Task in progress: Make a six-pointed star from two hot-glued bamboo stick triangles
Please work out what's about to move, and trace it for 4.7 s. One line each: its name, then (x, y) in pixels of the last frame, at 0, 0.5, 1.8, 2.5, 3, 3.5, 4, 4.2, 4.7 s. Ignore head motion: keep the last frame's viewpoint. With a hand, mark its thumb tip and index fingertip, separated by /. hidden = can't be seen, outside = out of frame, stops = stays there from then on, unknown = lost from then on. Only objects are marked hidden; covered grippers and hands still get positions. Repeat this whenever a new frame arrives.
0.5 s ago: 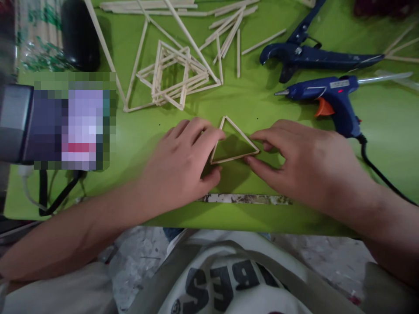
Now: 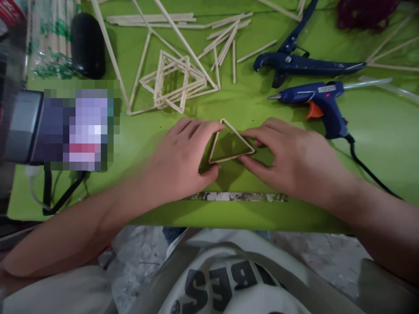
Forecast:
left hand: (210, 161)/(226, 132) (211, 158)/(223, 130) (212, 155)/(222, 130) (211, 152)/(221, 128) (210, 150)/(220, 124) (211, 151)/(224, 125) (211, 152)/(224, 126) (211, 153)/(225, 128) (204, 159)/(230, 128)
right hand: (245, 155)/(240, 141) (246, 154)/(239, 142) (247, 153)/(241, 146) (246, 152)/(240, 146) (243, 151)/(238, 145) (243, 150)/(238, 144) (244, 152)/(239, 146) (243, 153)/(237, 146) (244, 152)/(236, 158)

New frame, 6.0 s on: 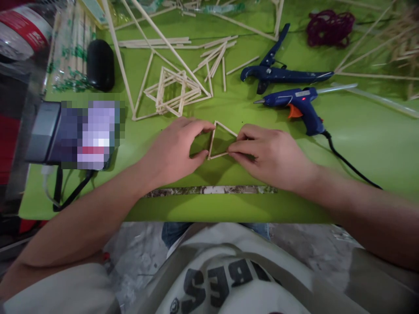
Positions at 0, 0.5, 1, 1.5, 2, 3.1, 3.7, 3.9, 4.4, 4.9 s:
right hand: (235, 151)/(230, 158) (254, 128)/(242, 135) (253, 146)/(251, 141) (251, 147)/(252, 148) (248, 148)/(243, 151) (246, 150)/(242, 154) (244, 151)/(241, 154) (247, 150)/(244, 156) (246, 153)/(247, 161) (248, 152)/(249, 160)

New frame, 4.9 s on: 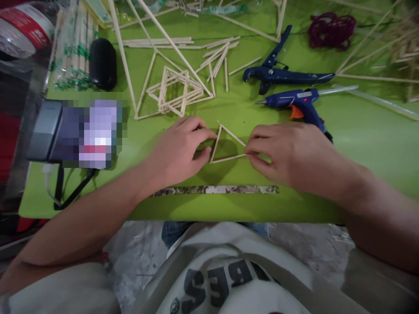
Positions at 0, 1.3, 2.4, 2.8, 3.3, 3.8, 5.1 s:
left hand: (208, 145)/(216, 138) (215, 117)/(213, 126) (210, 121)/(211, 127) (205, 121)/(207, 125) (204, 97)/(205, 102) (224, 116)/(218, 124) (283, 136)/(233, 145)
right hand: (250, 152)/(250, 160) (257, 136)/(255, 142) (245, 140)/(245, 148) (245, 141)/(246, 148) (245, 141)/(246, 148) (251, 132)/(249, 141) (277, 210)/(270, 203)

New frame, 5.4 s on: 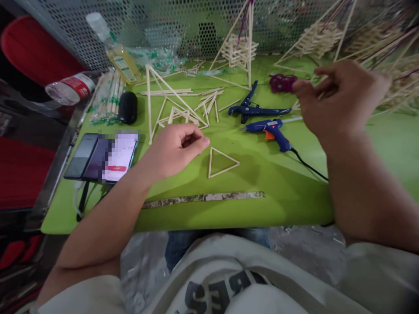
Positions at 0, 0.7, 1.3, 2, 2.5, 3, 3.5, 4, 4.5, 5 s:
left hand: (211, 143)/(203, 150) (202, 155)/(205, 156) (204, 154)/(203, 156) (203, 164)/(202, 159) stops
right hand: (296, 92)/(307, 84) (232, 163)/(234, 147) (230, 169)/(225, 156) stops

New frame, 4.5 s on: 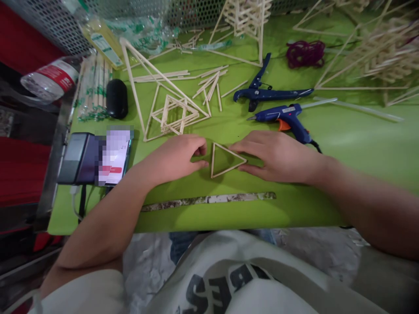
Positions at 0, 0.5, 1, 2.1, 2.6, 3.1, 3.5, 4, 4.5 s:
small bamboo stick triangle: (224, 160) (224, 160) (224, 160) (226, 160) (227, 165) (228, 158) (225, 149) (228, 145) (238, 125)
left hand: (204, 163)/(200, 158) (204, 163)/(200, 158) (205, 163)/(200, 158) (203, 161)/(218, 146) (199, 154)/(211, 148) (223, 155)/(217, 167) (234, 169)/(227, 160) (232, 158)/(228, 154) (200, 115)/(199, 135)
right hand: (238, 166)/(228, 153) (238, 167)/(228, 154) (238, 166)/(228, 154) (237, 165)/(238, 166) (236, 170)/(242, 176) (240, 164)/(242, 167) (237, 166)/(241, 154) (232, 155)/(243, 159) (243, 143)/(248, 142)

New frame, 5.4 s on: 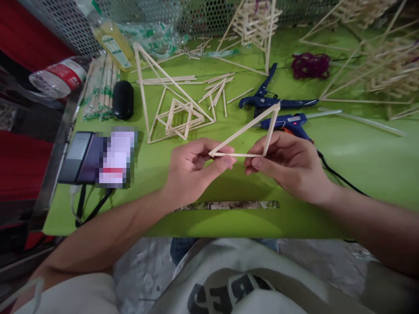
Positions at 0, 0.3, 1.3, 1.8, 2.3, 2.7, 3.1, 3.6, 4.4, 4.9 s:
small bamboo stick triangle: (251, 138) (242, 127) (237, 126) (221, 126) (218, 127) (234, 151) (238, 158) (243, 162) (248, 167) (239, 150)
left hand: (241, 158)/(231, 153) (229, 150)/(222, 146) (227, 152)/(222, 145) (227, 150)/(222, 147) (226, 149)/(222, 149) (246, 174)/(241, 171) (254, 189)/(244, 181) (244, 183)/(246, 187) (245, 185)/(241, 189) (238, 168)/(239, 169)
right hand: (247, 162)/(254, 154) (245, 161)/(255, 151) (367, 252)/(372, 255) unknown

